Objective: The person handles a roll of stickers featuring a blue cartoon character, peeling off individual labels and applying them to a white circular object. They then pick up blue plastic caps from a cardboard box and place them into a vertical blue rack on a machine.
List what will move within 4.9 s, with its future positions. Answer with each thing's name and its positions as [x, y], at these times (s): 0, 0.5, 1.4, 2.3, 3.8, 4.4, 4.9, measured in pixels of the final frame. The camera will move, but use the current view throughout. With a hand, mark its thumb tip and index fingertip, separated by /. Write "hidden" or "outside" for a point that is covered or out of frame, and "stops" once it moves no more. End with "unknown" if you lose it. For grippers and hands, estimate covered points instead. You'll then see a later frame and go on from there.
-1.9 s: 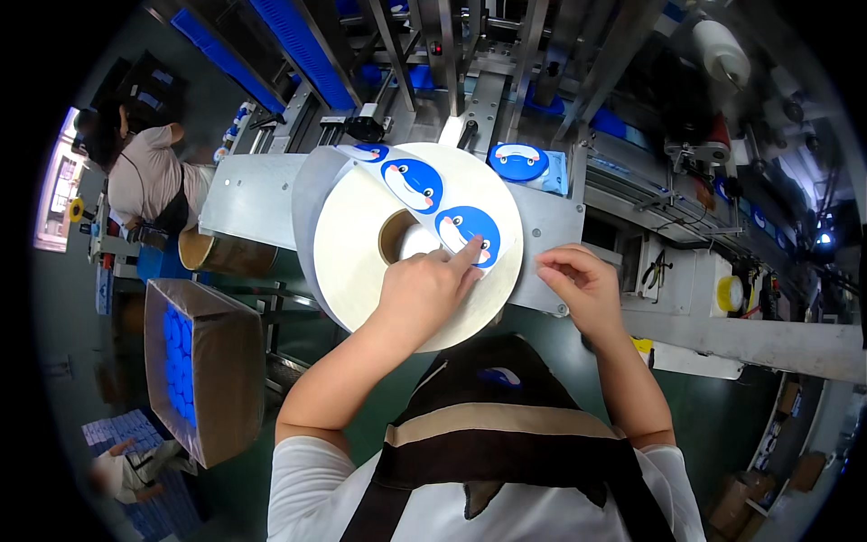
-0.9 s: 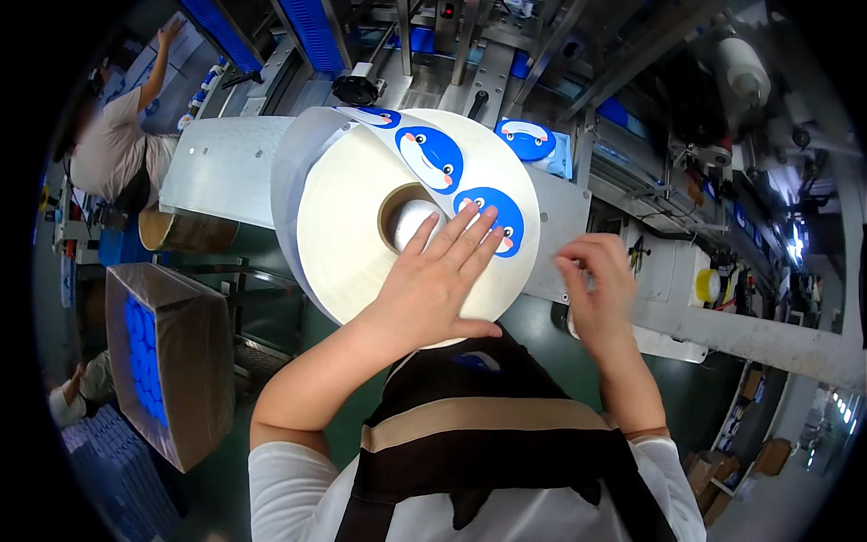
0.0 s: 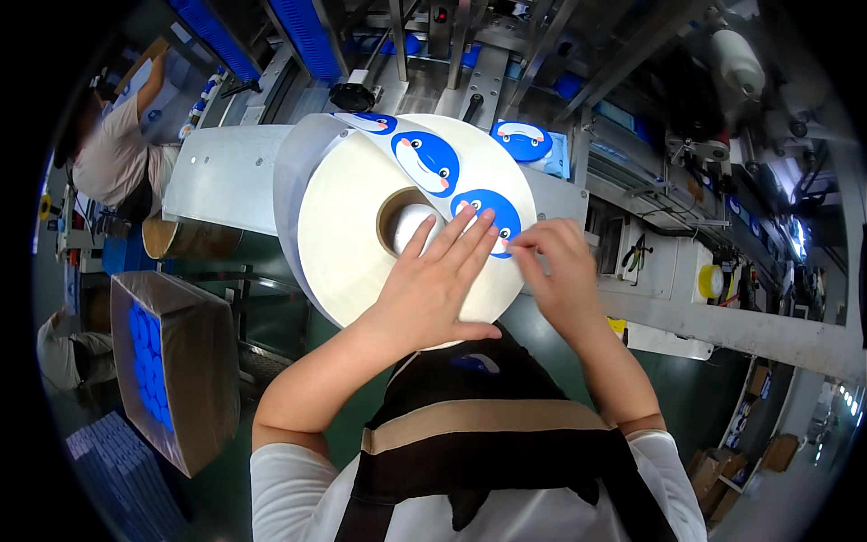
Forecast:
right hand: [521, 252]/[527, 244] [533, 250]/[541, 243] [551, 241]/[560, 238] [540, 241]/[549, 238] [526, 242]/[530, 236] [532, 243]/[535, 236] [538, 243]/[543, 237]

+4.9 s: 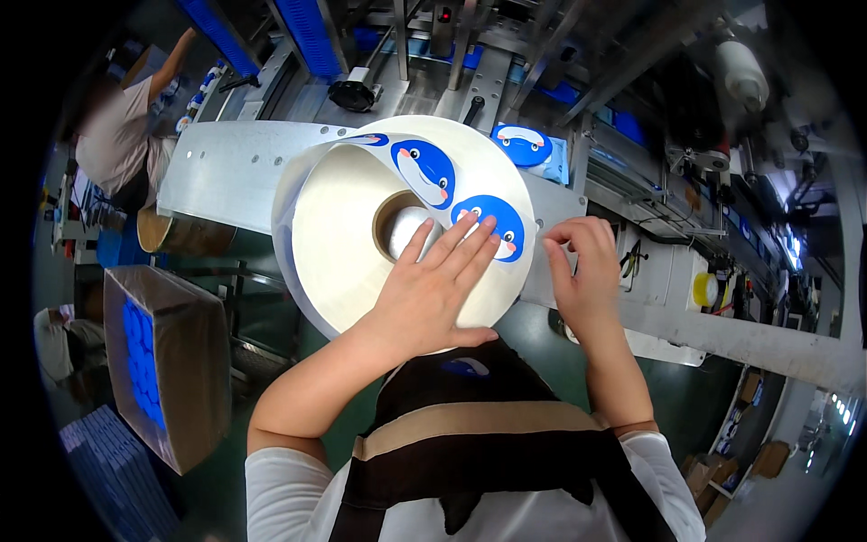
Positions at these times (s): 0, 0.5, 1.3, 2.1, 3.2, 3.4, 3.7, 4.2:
right hand: [538, 250]/[543, 244] [533, 256]/[539, 251] [533, 254]/[532, 247] [528, 254]/[529, 245] [548, 248]/[547, 240] [520, 257]/[519, 250] [556, 247]/[557, 241] [548, 250]/[549, 244]

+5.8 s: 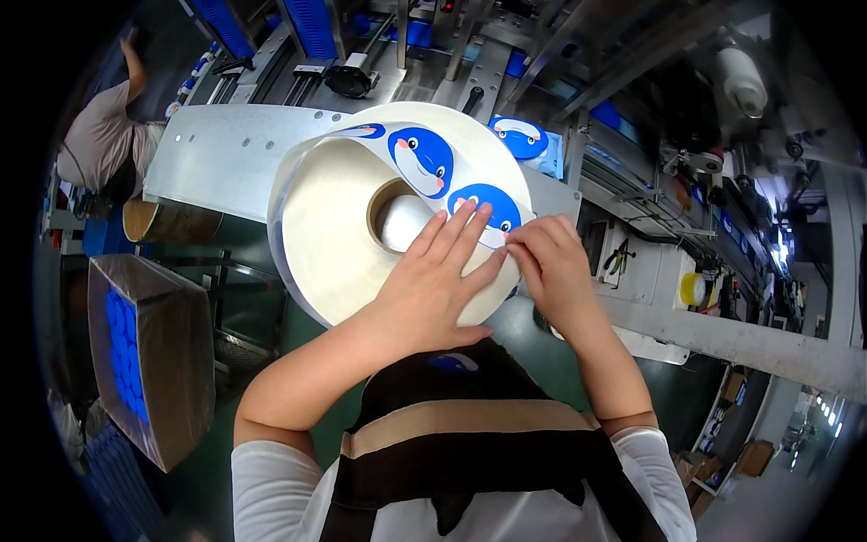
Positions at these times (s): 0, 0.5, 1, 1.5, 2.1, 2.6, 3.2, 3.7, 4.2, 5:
large white roll of blue cartoon stickers: hidden [400, 219] [402, 220] [403, 221] [426, 217] [421, 203] [410, 221] [407, 225] [404, 223] [416, 213]
right hand: [524, 246]/[524, 237] [530, 244]/[529, 234] [520, 245]/[520, 234] [524, 241]/[524, 234] [748, 313]/[759, 301] [816, 379]/[817, 384] [743, 310]/[766, 306] [825, 356]/[823, 362] unknown

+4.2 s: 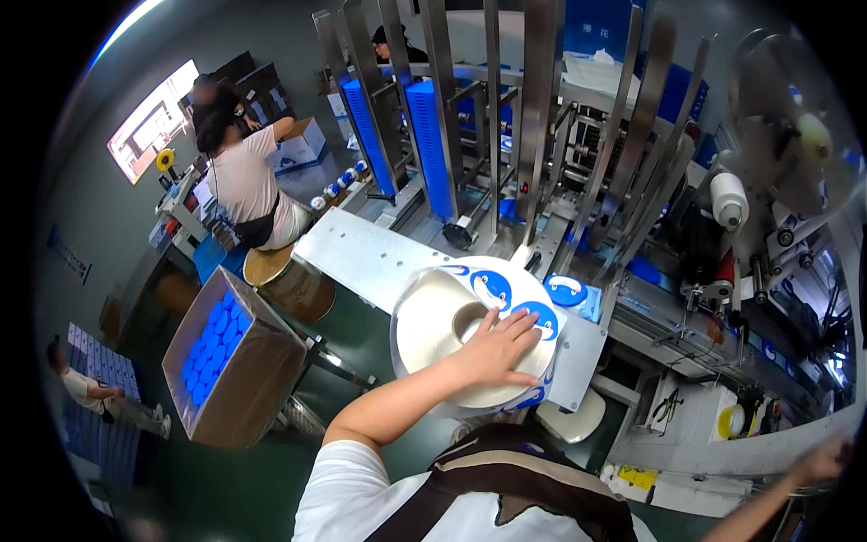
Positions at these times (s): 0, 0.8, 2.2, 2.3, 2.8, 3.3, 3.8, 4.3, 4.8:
large white roll of blue cartoon stickers: [477, 331] [482, 329] [473, 331] [472, 330] [472, 328] [488, 331] [502, 339] stops
yellow tape roll: [732, 421] [732, 421] [732, 421] [732, 421] [732, 421] [732, 421] [731, 420] [691, 398] [676, 419]
left hand: [534, 384]/[536, 332] [450, 366]/[434, 324] [409, 336]/[411, 322] [405, 333]/[413, 322] [410, 361]/[406, 350] [411, 355]/[414, 343] [393, 402]/[398, 408] [560, 441]/[563, 437] [634, 409]/[643, 398]

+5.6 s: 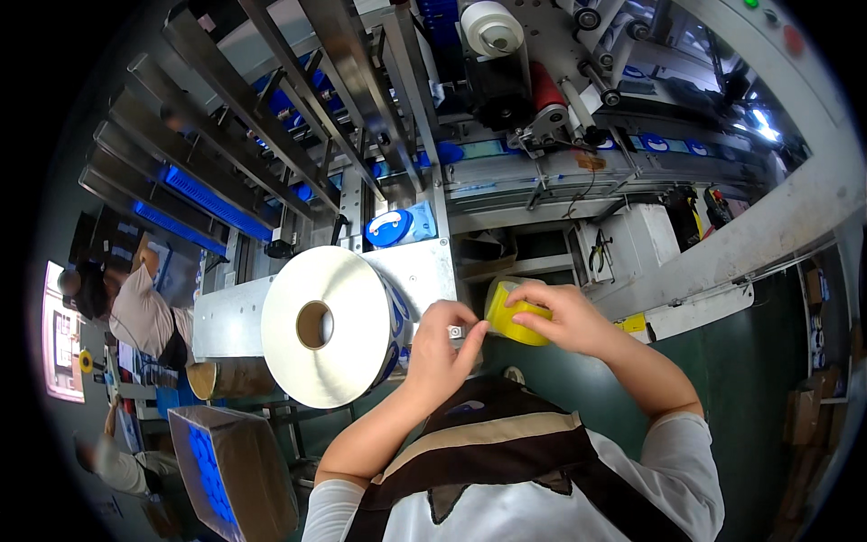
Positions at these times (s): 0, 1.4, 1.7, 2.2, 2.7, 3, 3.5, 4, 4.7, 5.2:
yellow tape roll: [519, 312] [673, 341] [707, 382] [728, 355] [713, 389] [711, 392] [662, 408] [632, 263] [664, 209] [669, 235]
strip of clear tape: hidden hidden hidden hidden hidden hidden hidden [533, 372] [479, 312] [477, 330]
left hand: [484, 325]/[469, 312] [487, 468]/[479, 452] [519, 537]/[520, 511] [529, 501]/[536, 474] [527, 540]/[535, 516] outside/[540, 523] [547, 529]/[562, 508] [504, 373]/[504, 365] [456, 306]/[455, 305] [451, 343]/[452, 341]
right hand: [517, 320]/[512, 301] [637, 397]/[645, 397] [693, 450]/[704, 449] [702, 426]/[715, 429] [723, 473]/[736, 477] [731, 475]/[741, 481] [708, 469]/[713, 463] [631, 244]/[633, 244] [654, 219]/[661, 191] [536, 289]/[521, 285]

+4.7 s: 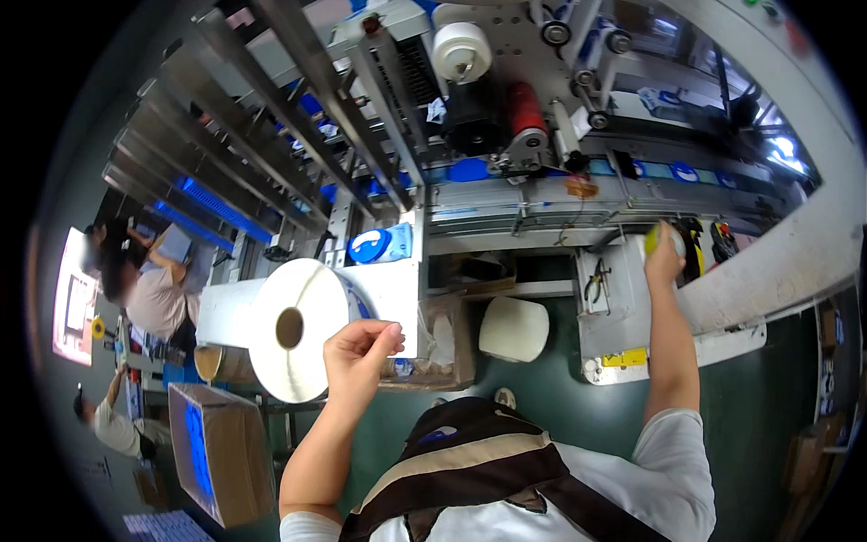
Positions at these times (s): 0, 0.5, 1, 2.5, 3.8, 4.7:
yellow tape roll: [662, 243] [663, 272] stops
strip of clear tape: [419, 337] [423, 353] [415, 362] [423, 282] [415, 304] hidden
left hand: [396, 329]/[397, 328] [397, 362]/[399, 359] [362, 367]/[355, 339] [401, 268]/[403, 270] [387, 301]/[400, 289] [375, 325]/[377, 319]
right hand: [655, 253]/[664, 223] [489, 320]/[478, 314] [464, 344]/[472, 346] [435, 288]/[444, 284] [429, 312]/[434, 305] [431, 349]/[435, 327]

